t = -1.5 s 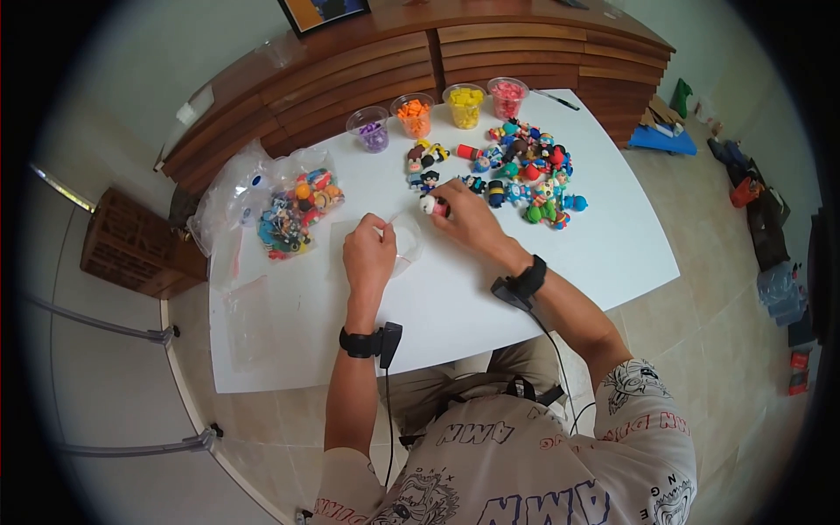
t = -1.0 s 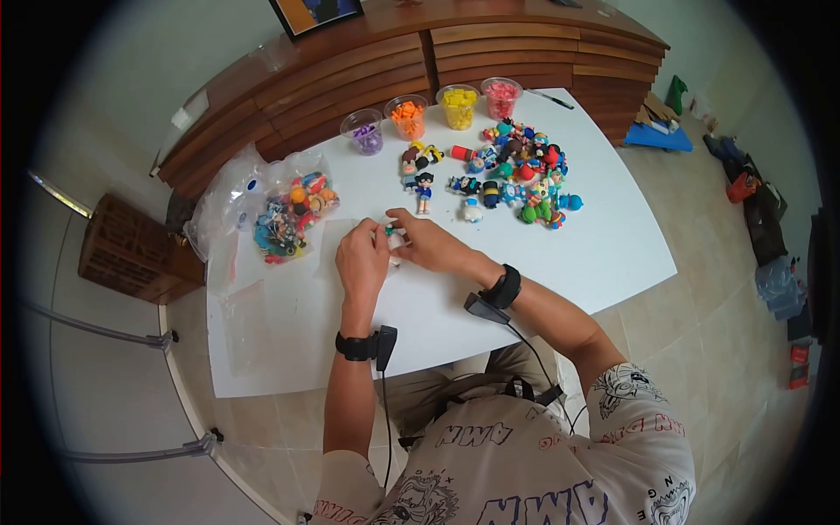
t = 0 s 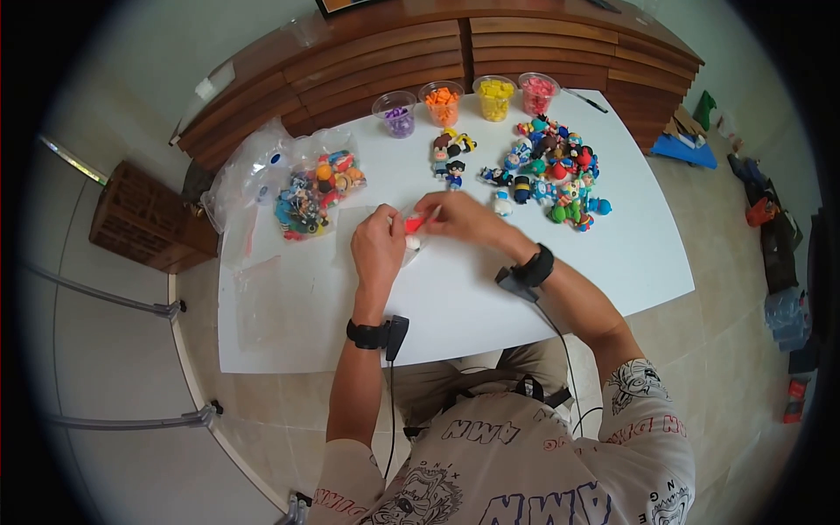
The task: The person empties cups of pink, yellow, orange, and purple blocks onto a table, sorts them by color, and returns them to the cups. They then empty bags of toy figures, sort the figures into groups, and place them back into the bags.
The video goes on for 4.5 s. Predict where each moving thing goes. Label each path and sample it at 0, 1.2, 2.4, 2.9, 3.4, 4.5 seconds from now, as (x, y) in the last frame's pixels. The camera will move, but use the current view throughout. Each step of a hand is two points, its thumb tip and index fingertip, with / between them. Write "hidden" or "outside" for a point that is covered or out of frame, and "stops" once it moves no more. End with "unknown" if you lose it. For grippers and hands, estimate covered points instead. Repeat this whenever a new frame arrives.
clear zip bag: (404, 247) (334, 223) (417, 234) (394, 241) (348, 228) (413, 226)
white and pink toy figure: (412, 243) (346, 252) hidden hidden hidden hidden
black and blue toy figures: (511, 184) (511, 184) (449, 229) (405, 220) (353, 244) hidden
left hand: (396, 217)/(393, 219) (295, 188)/(296, 190) (417, 213)/(413, 214) (384, 215)/(383, 215) (319, 202)/(319, 199) (414, 217)/(410, 216)
right hand: (424, 225)/(422, 209) (359, 186)/(364, 193) (446, 227)/(445, 214) (398, 228)/(399, 198) (369, 201)/(376, 210) (529, 196)/(542, 169)

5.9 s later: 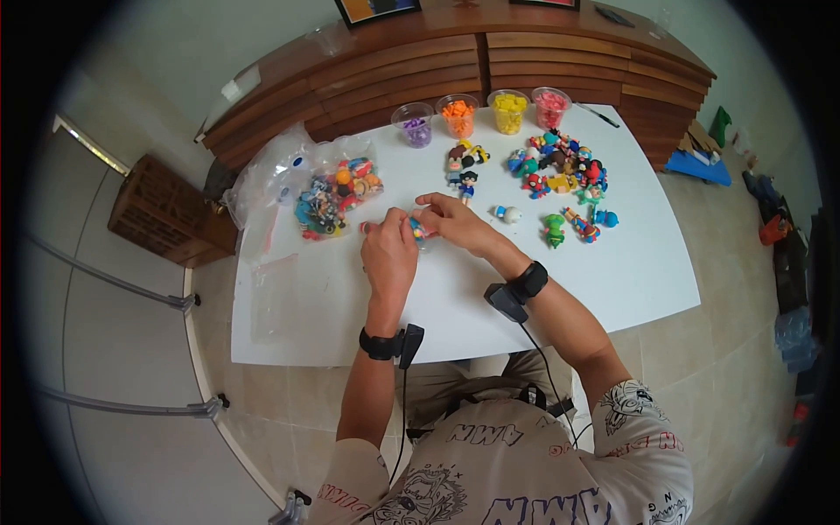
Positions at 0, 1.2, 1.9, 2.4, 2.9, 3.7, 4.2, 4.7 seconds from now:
clear zip bag: (409, 236) (403, 237) (393, 246) (391, 244) (399, 242) (365, 245) (358, 248) (352, 252)
pink and blue toy figures: (419, 227) (412, 237) (408, 254) (408, 249) (416, 248) hidden hidden hidden
red, blue and yellow toy figure: (581, 226) (581, 226) (581, 226) (581, 226) (529, 216) hidden hidden hidden
left hand: (406, 221)/(404, 221) (395, 222)/(392, 219) (373, 260)/(363, 245) (370, 260)/(356, 251) (397, 245)/(383, 238) (394, 228)/(392, 229) (390, 226)/(386, 228) (386, 226)/(383, 229)
right hand: (415, 218)/(416, 202) (426, 221)/(430, 225) (433, 258)/(415, 246) (517, 225)/(513, 206) (538, 219)/(538, 214) (395, 230)/(397, 230) (390, 227)/(390, 225) (384, 230)/(386, 232)

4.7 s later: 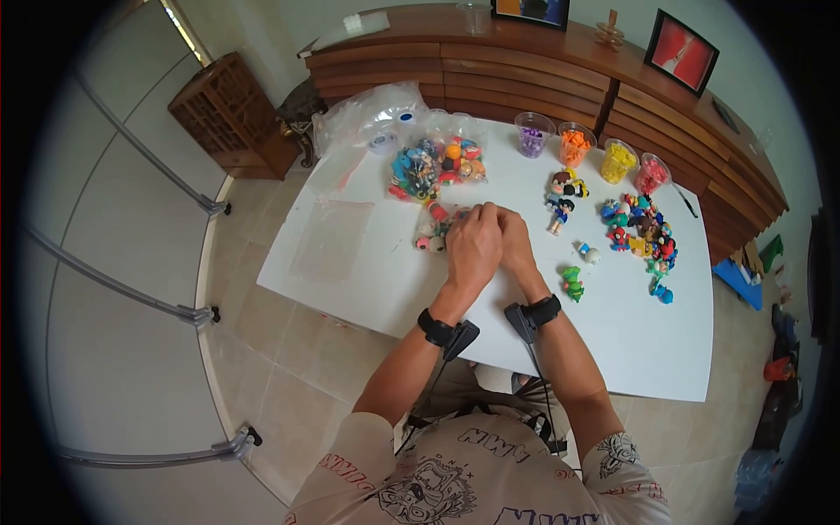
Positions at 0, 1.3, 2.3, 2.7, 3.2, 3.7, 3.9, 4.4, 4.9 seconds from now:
clear zip bag: (444, 226) (473, 231) (460, 227) (452, 226) (465, 229) (465, 215) (471, 217) (465, 211) (474, 214)
yellow blocky toy figure: (639, 245) (639, 245) hidden hidden hidden hidden hidden hidden (479, 226)
left hand: (493, 217)/(489, 218) (471, 236)/(463, 210) (501, 243)/(496, 240) (490, 240)/(485, 242) (494, 233)/(477, 228) (435, 202)/(421, 203) (451, 199)/(433, 200) (468, 171)/(465, 169) (458, 173)/(450, 171)
right hand: (480, 219)/(479, 221) (607, 282)/(616, 262) (498, 236)/(491, 231) (492, 235)/(488, 231) (509, 240)/(516, 247) (499, 177)/(504, 182) (502, 175)/(507, 179) (481, 230)/(484, 219) (501, 201)/(507, 188)

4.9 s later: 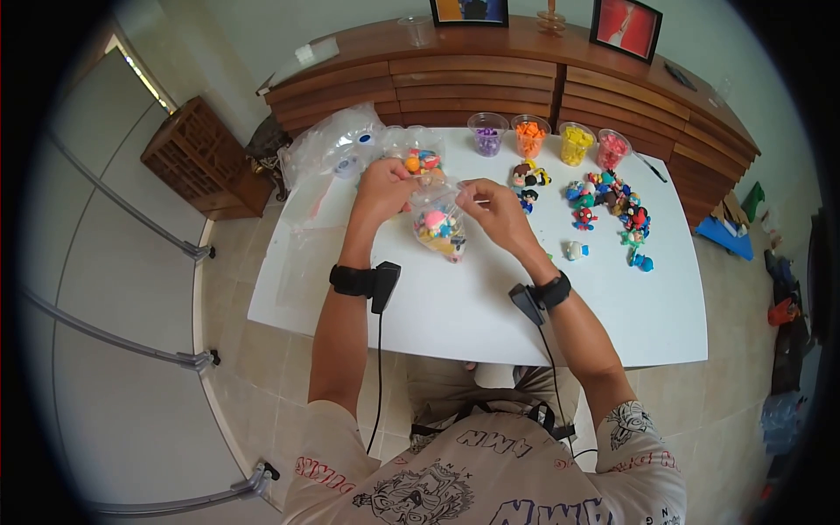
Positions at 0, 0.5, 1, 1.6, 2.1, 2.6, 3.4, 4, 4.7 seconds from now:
clear zip bag: (438, 220) (449, 218) (416, 193) stops
clear zip bag: hidden hidden (302, 258) (309, 260) (449, 253) (446, 282) (461, 258) (460, 257) (451, 257)
white and light blue toy figure: (576, 251) (576, 251) (576, 251) (576, 251) (576, 251) (576, 251) hidden hidden (503, 251)
green dinosaur figure: (550, 268) (550, 268) (550, 268) (550, 268) (550, 268) (550, 268) (550, 268) (552, 252) (501, 265)
yellow blocky toy figure: (445, 231) (459, 227) (429, 198) stops
left hand: (416, 184)/(407, 184) (444, 213)/(439, 200) (394, 186)/(383, 182) (332, 265)/(322, 260) (438, 278)/(435, 275) (343, 273)/(324, 258) (491, 281)/(482, 274) (478, 266)/(476, 266) (477, 264)/(476, 262)
right hand: (459, 203)/(464, 190) (465, 191)/(460, 194) (426, 160)/(426, 163) (502, 233)/(496, 211) (495, 258)/(488, 250) (498, 271)/(495, 261) (567, 254)/(571, 235) (547, 265)/(543, 245) (503, 278)/(498, 249)

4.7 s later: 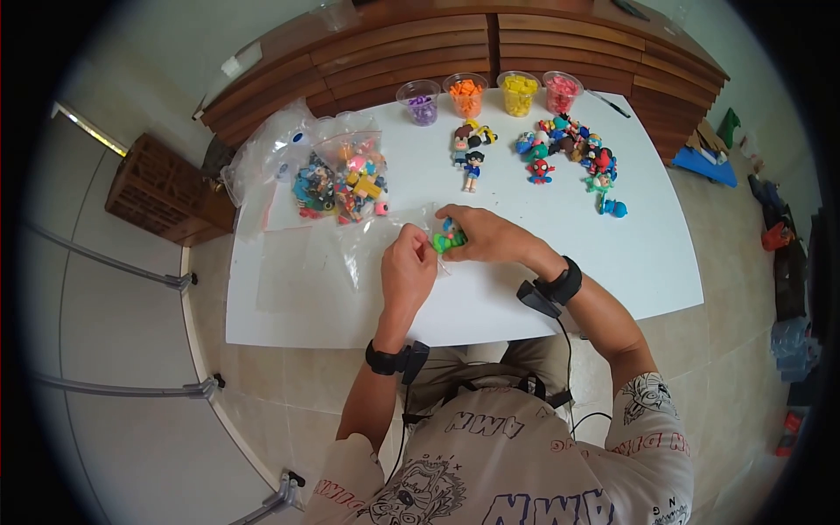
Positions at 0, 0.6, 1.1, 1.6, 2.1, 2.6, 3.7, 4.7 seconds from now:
clear zip bag: (386, 247) (357, 252) (356, 255) (336, 233) (408, 218) (456, 228) (414, 244) (420, 220)
white and light blue toy figure: (448, 226) (411, 241) (386, 234) hidden hidden hidden hidden hidden
green dinosaur figure: (448, 241) (412, 260) (403, 265) (345, 227) hidden hidden hidden hidden
round blue toy figure: (613, 207) (613, 207) (613, 207) (613, 207) (613, 207) hidden (447, 233) hidden
mint green toy figure: (600, 184) (600, 184) (600, 184) (600, 184) (600, 184) hidden (435, 225) (409, 239)
left hand: (424, 245)/(422, 243) (396, 246)/(392, 244) (392, 258)/(385, 255) (312, 225)/(308, 222) (390, 213)/(384, 208) (439, 217)/(435, 216) (422, 219)/(418, 220) (395, 191)/(393, 193)
right hand: (454, 255)/(445, 223) (414, 255)/(412, 228) (396, 245)/(401, 229) (360, 204)/(370, 204) (469, 204)/(466, 199) (598, 200)/(601, 175) (443, 222)/(440, 210) (440, 185)/(445, 188)

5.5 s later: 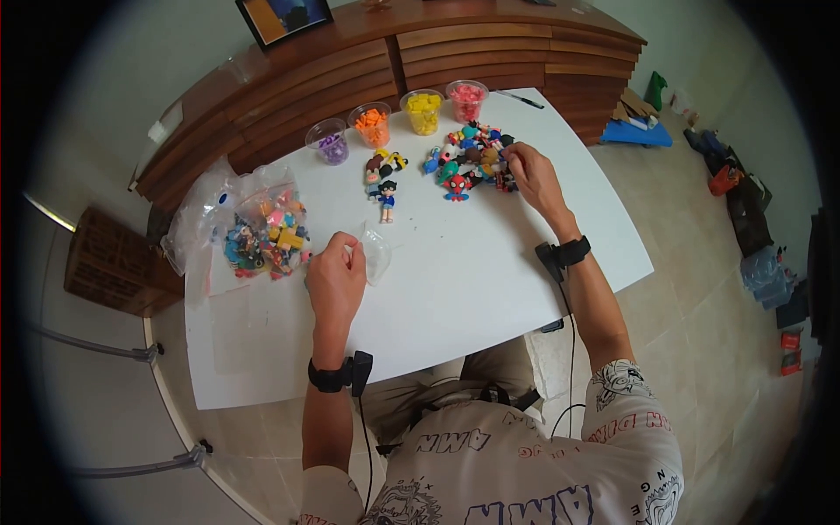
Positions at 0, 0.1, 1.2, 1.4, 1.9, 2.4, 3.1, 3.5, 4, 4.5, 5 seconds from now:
clear zip bag: (365, 257) (365, 256) (344, 266) (345, 266) (339, 270) (286, 275) (350, 263) (343, 269) (312, 280) (296, 285) (325, 271)
red-capped toy figure: (500, 167) (498, 168) (347, 267) (347, 267) hidden hidden hidden hidden hidden hidden hidden
Spider-Man figure: (457, 188) (457, 188) (456, 186) (455, 190) (343, 262) (291, 289) hidden hidden hidden hidden hidden
green and blue toy figures: (441, 164) (441, 164) (441, 164) (441, 164) (441, 164) (441, 164) (414, 187) (394, 205) (301, 244) (283, 274) (312, 271)
left hand: (358, 246)/(353, 248) (355, 246)/(351, 249) (315, 251)/(313, 252) (315, 252)/(314, 252) (310, 252)/(310, 252) (250, 254)/(251, 257) (324, 245)/(320, 247) (321, 236)/(317, 238) (282, 238)/(282, 241) (255, 247)/(255, 250) (286, 239)/(284, 243)
right hand: (506, 161)/(507, 155) (489, 165)/(489, 163) (453, 187)/(461, 170) (451, 196)/(458, 180) (364, 247)/(372, 237) (308, 239)/(322, 244) (431, 166)/(427, 157) (379, 202)/(381, 202) (320, 257)/(301, 231) (310, 257)/(305, 246) (407, 191)/(402, 170)

